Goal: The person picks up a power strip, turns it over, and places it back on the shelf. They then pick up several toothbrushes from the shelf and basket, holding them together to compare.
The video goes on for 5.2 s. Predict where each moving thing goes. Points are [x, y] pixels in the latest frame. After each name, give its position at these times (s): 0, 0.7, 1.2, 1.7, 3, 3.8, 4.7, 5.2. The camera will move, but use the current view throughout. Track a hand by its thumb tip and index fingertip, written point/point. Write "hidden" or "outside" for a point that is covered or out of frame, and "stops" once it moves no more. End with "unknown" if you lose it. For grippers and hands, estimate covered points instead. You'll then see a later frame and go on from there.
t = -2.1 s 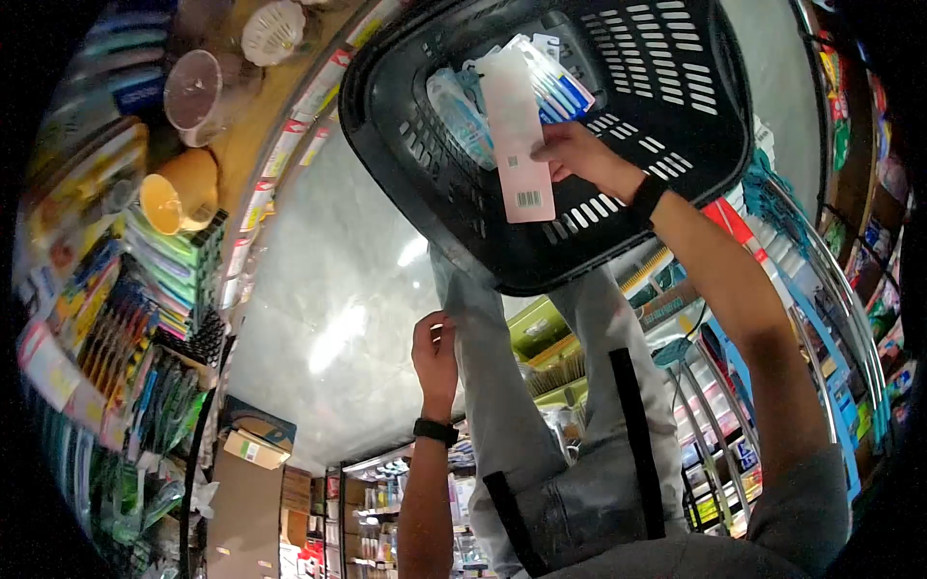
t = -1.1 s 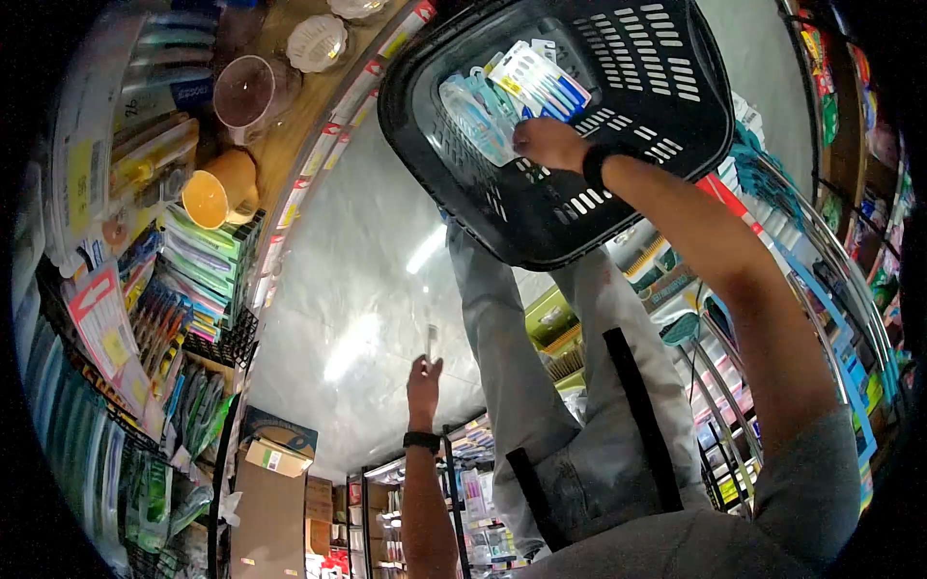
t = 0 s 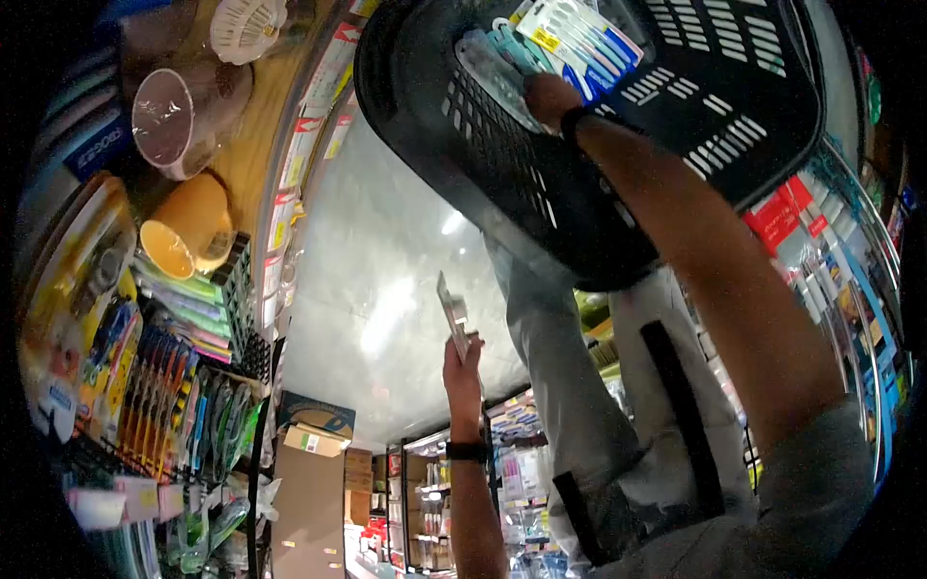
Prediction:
pink twin toothbrush pack: [453, 317] [384, 476] outside [488, 535] [415, 517] hidden outside outside
left hand: [475, 341]/[473, 334] [409, 504]/[391, 465] outside [503, 543]/[497, 530] [437, 525]/[437, 514] unknown

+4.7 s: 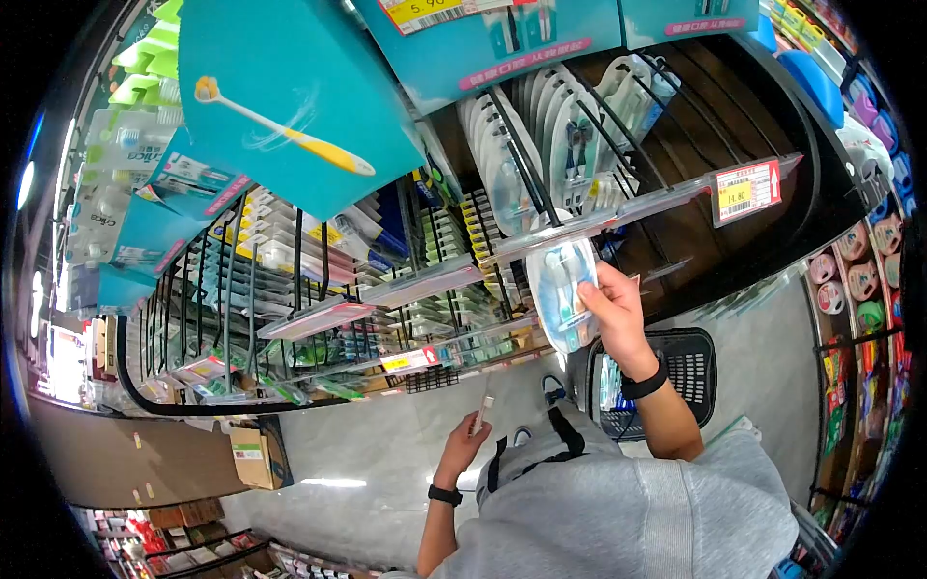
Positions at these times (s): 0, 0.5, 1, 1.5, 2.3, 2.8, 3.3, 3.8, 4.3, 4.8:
pink twin toothbrush pack: [482, 411] [483, 413] [471, 423] [443, 459] [459, 530] [397, 521] [348, 435] [330, 423] [244, 436] [214, 418]
oval pack of blue and orange toothbrushes: [562, 287] [542, 249] [524, 208] [520, 198] [520, 198] [520, 198] hidden hidden hidden hidden
left hand: [489, 427]/[480, 417] [490, 430]/[481, 418] [476, 434]/[472, 427] [455, 461]/[471, 444] [450, 521]/[453, 512] [390, 503]/[393, 497] [347, 425]/[350, 419] [329, 411]/[332, 406] [246, 426]/[250, 421] [215, 405]/[219, 400]
right hand: [582, 286]/[574, 287] [559, 245]/[551, 242] [551, 228]/[546, 219] [498, 421]/[491, 410] [480, 514]/[483, 509] [406, 497]/[412, 495] [361, 412]/[364, 410] [344, 397]/[349, 397] [252, 418]/[256, 418] [219, 400]/[224, 399]

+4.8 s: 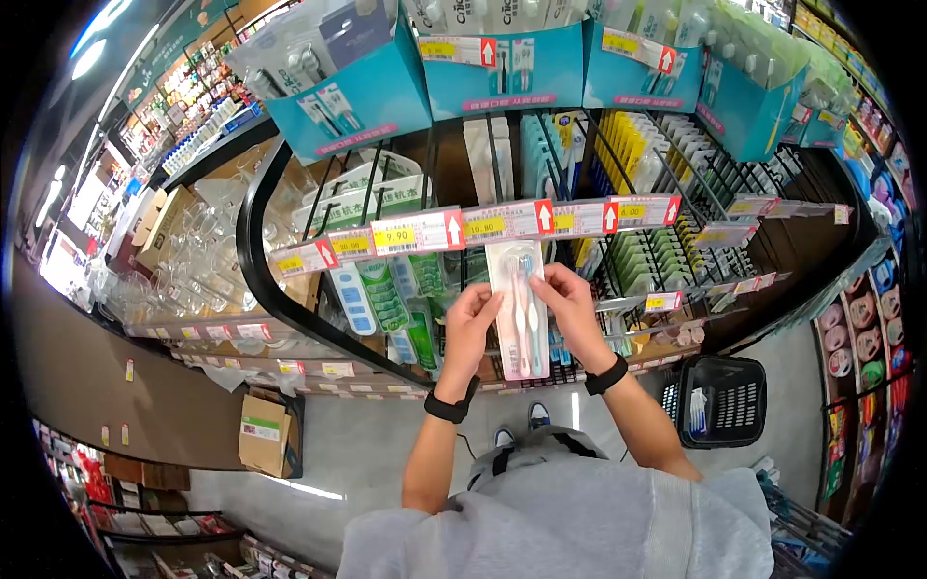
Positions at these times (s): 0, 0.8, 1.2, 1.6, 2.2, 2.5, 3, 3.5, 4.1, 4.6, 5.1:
pink twin toothbrush pack: [519, 307] [514, 255] [510, 259] [511, 257] [499, 228] [494, 205] [493, 183] [495, 169] hidden hidden hidden
left hand: [500, 296]/[501, 292] [491, 265]/[492, 256] [487, 272]/[486, 268] [490, 264]/[489, 258] [478, 255]/[474, 244] [482, 218]/[478, 217] [480, 190]/[478, 197] [517, 293]/[521, 301] [508, 456]/[503, 459] [588, 456]/[585, 457] [600, 424]/[599, 428]
right hand: [533, 283]/[532, 286] [529, 255]/[523, 249] [524, 264]/[519, 261] [528, 255]/[520, 246] [521, 243]/[518, 232] [512, 238]/[521, 212] [525, 287]/[531, 258] [584, 390]/[583, 383] [644, 498]/[641, 499] [684, 511]/[681, 512] [695, 505]/[690, 507]

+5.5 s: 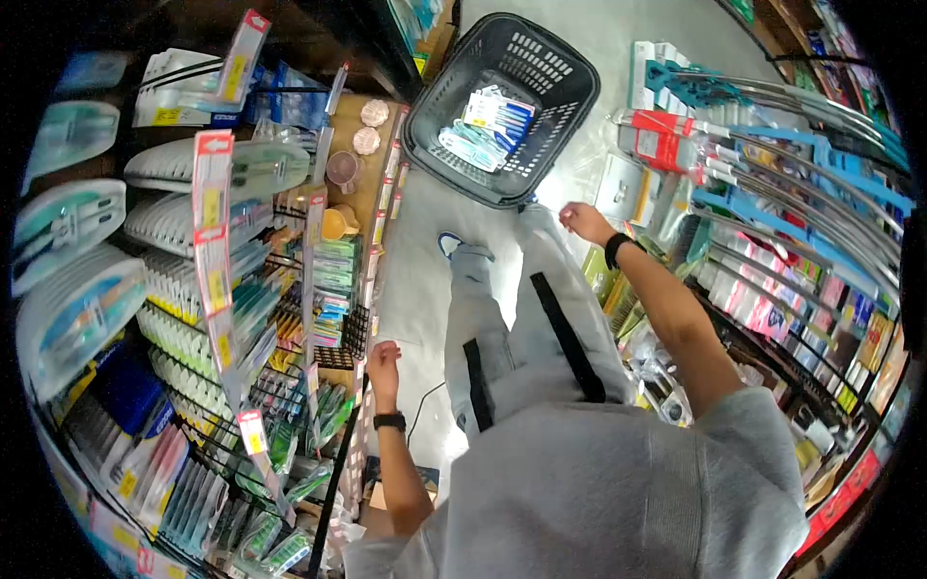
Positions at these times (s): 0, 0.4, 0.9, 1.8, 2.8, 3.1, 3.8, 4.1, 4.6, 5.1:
white and blue toothbrush multipack: [498, 114] [498, 114] [488, 116] [457, 160] [443, 300] [429, 292] [356, 328] [347, 370] [345, 402] [333, 391]
oval pack of green toothbrushes: [469, 152] [469, 152] [469, 152] [469, 152] [464, 151] [472, 121] [476, 305] [356, 360] [148, 422] [45, 260]
left hand: [394, 348]/[395, 345] [465, 322]/[469, 323] [496, 259]/[501, 262] [479, 201]/[449, 199] [446, 293]/[440, 297] [433, 296]/[428, 295] [366, 368]/[358, 351] [360, 412]/[352, 402] [364, 433]/[356, 424] [355, 425]/[345, 418]
right hand: [565, 218]/[564, 219] [515, 117]/[516, 117] [491, 102]/[491, 98] [473, 136]/[473, 142] [464, 147]/[469, 145] [483, 123]/[488, 125] [491, 288]/[481, 282] [364, 340]/[364, 337] [123, 388]/[135, 384] unknown

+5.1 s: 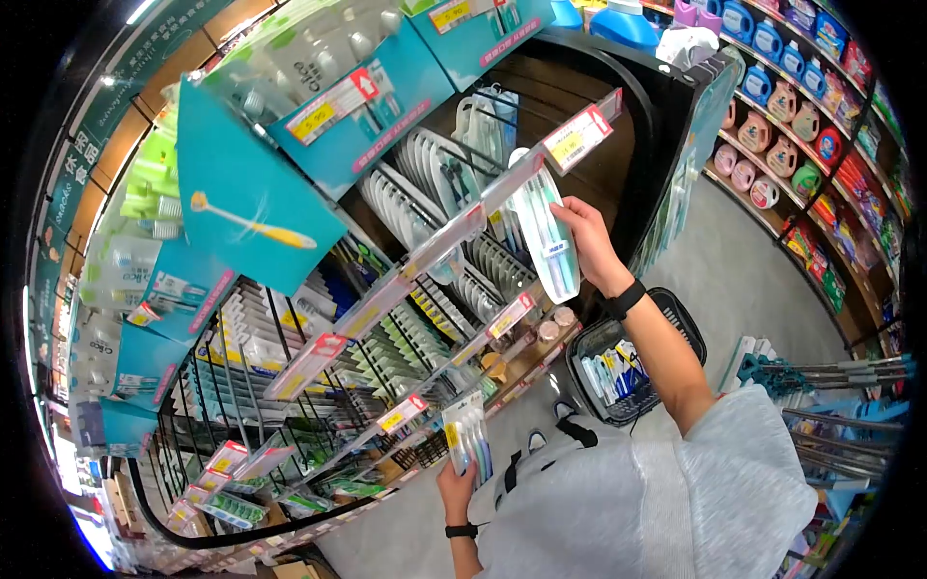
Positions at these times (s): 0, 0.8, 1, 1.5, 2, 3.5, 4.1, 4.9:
white and blue toothbrush multipack: [468, 439] [479, 446] [480, 445] [476, 450] [448, 439] [571, 357] [580, 300] [566, 282]
oval pack of green toothbrushes: [545, 226] [561, 200] [554, 192] [512, 163] [491, 152] stops
left hand: [475, 463]/[465, 457] [489, 460]/[479, 456] [492, 461]/[483, 456] [489, 468]/[479, 466] [467, 464]/[459, 461] [581, 386]/[575, 381] [572, 367]/[565, 354] [484, 482]/[486, 478]
right hand: [556, 208]/[551, 213] [576, 181]/[569, 186] [568, 173]/[558, 174] [527, 153]/[526, 159] [532, 155]/[527, 149] [590, 366]/[588, 351] [605, 291]/[608, 283] [589, 271]/[589, 258]

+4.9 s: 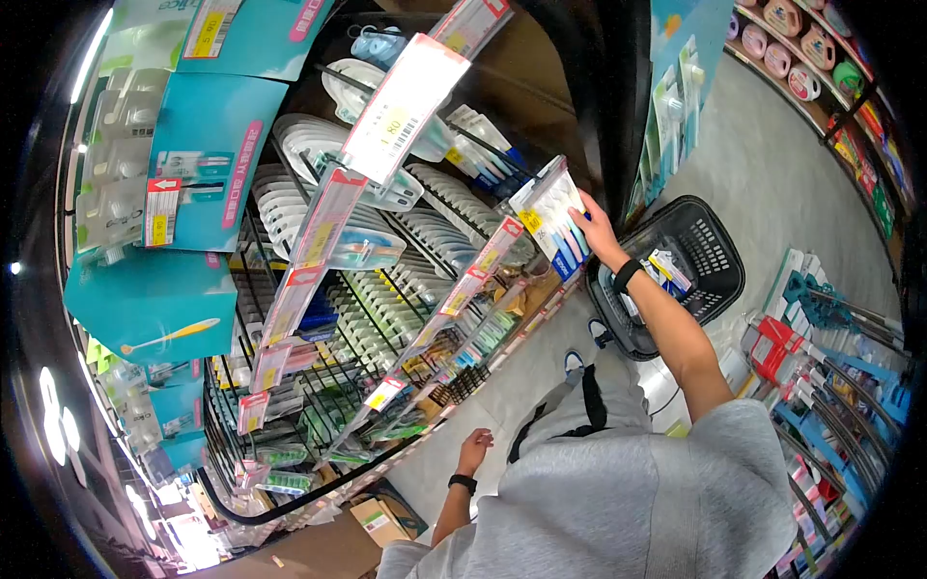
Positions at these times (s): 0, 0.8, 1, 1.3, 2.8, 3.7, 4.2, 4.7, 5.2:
white and blue toothbrush multipack: [555, 217] [548, 210] [534, 197] [515, 179] [490, 151] hidden hidden hidden hidden
left hand: [487, 438]/[490, 433] [493, 439]/[498, 434] [493, 446]/[499, 438] [492, 453]/[499, 445] [528, 470]/[533, 469] [564, 502]/[569, 500] [606, 485]/[607, 488] [631, 493]/[632, 495] [628, 491]/[629, 493]
right hand: [571, 210]/[573, 191] [566, 203]/[569, 184] [554, 192]/[558, 172] [534, 179]/[538, 155] [680, 425]/[679, 427] [646, 354]/[646, 353] [645, 300]/[646, 297] [627, 298]/[639, 287] [619, 298]/[629, 288]

